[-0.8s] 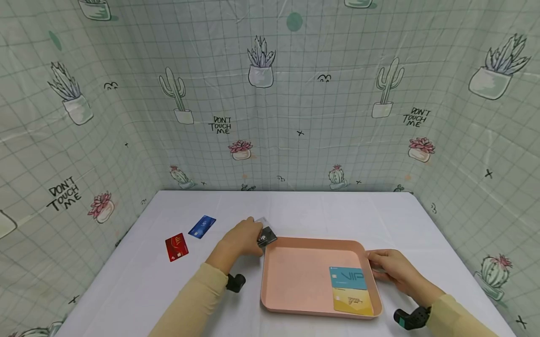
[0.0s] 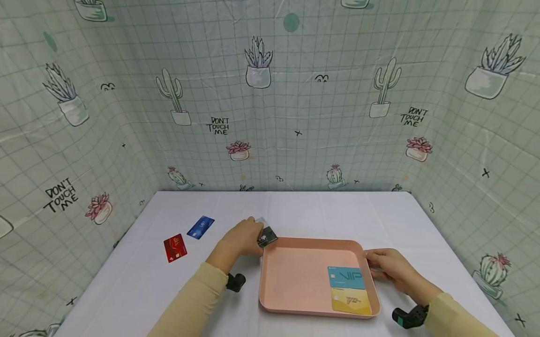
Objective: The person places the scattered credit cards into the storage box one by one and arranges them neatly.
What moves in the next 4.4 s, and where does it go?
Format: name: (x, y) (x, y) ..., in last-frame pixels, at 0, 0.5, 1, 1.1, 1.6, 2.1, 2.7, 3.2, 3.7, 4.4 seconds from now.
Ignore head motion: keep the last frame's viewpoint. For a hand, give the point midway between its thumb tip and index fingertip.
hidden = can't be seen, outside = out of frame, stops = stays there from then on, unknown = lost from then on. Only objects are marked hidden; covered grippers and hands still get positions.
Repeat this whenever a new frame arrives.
black VIP card: (267, 237) (269, 238) (274, 238) (274, 238) (281, 240) (285, 241) (292, 241) (297, 244) (306, 246) (313, 247)
left hand: (263, 244) (266, 245) (270, 245) (270, 245) (276, 248) (280, 246) (287, 248) (291, 249) (298, 252) (307, 254)

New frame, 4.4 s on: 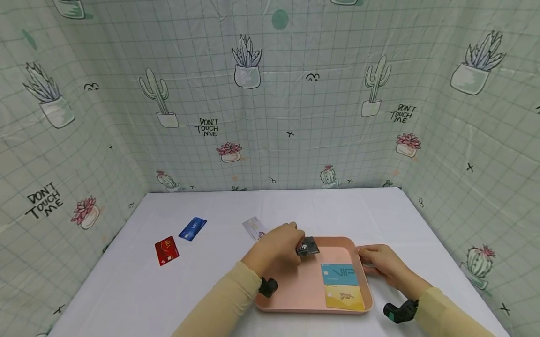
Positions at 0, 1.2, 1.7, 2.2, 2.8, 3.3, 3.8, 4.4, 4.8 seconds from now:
black VIP card: (306, 246) (316, 249) (320, 252) (325, 256) (329, 257) (332, 256) (339, 256) (340, 256) (333, 255)
left hand: (300, 252) (312, 252) (315, 256) (325, 257) (327, 259) (329, 260) (334, 262) (335, 265) (331, 284)

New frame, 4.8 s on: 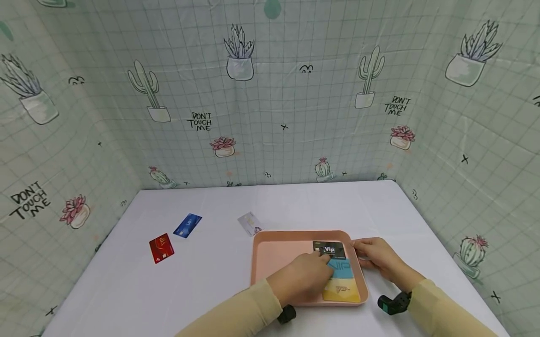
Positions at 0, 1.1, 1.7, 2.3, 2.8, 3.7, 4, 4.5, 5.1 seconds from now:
left hand: (327, 278) (331, 295) (339, 279) (303, 227) (266, 219) (242, 222) (238, 226) (240, 228) (248, 226)

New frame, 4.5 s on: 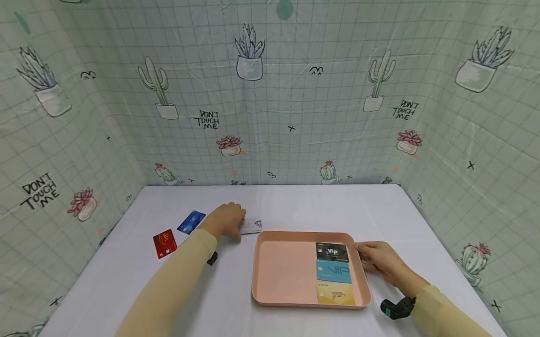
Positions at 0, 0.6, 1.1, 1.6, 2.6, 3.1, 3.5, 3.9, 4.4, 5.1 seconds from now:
silver-white card: (251, 227) (259, 224) (262, 222) (265, 223) (271, 236) (274, 239) (277, 242) (278, 246) (279, 251) (284, 262)
left hand: (244, 227) (252, 226) (255, 223) (260, 226) (266, 236) (267, 239) (272, 242) (273, 245) (273, 250) (278, 261)

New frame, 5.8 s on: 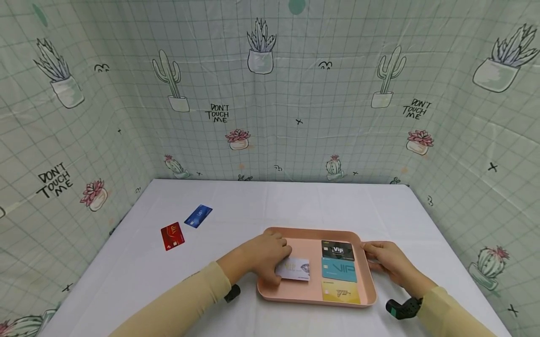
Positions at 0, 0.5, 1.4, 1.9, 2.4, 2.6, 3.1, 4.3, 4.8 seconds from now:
silver-white card: (294, 269) (292, 276) (290, 284) stops
left hand: (284, 267) (281, 272) (279, 281) (279, 282) (278, 282) (277, 280) (273, 268) (254, 234) (236, 234)

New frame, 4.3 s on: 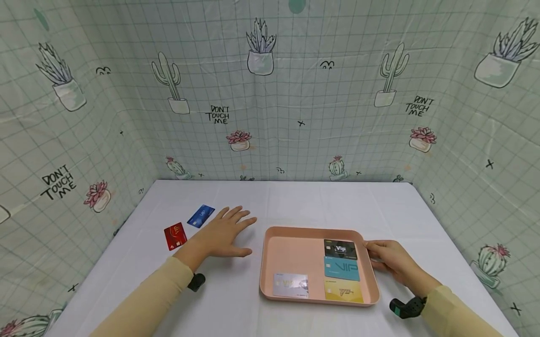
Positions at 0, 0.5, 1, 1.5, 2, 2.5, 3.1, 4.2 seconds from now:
red VIP card: (176, 236) (176, 236) (176, 236) (176, 236) (177, 236) (180, 237) (189, 234) (225, 230)
left hand: (256, 233) (238, 234) (218, 232) (199, 232) (183, 236) (183, 237) (192, 234) (226, 217)

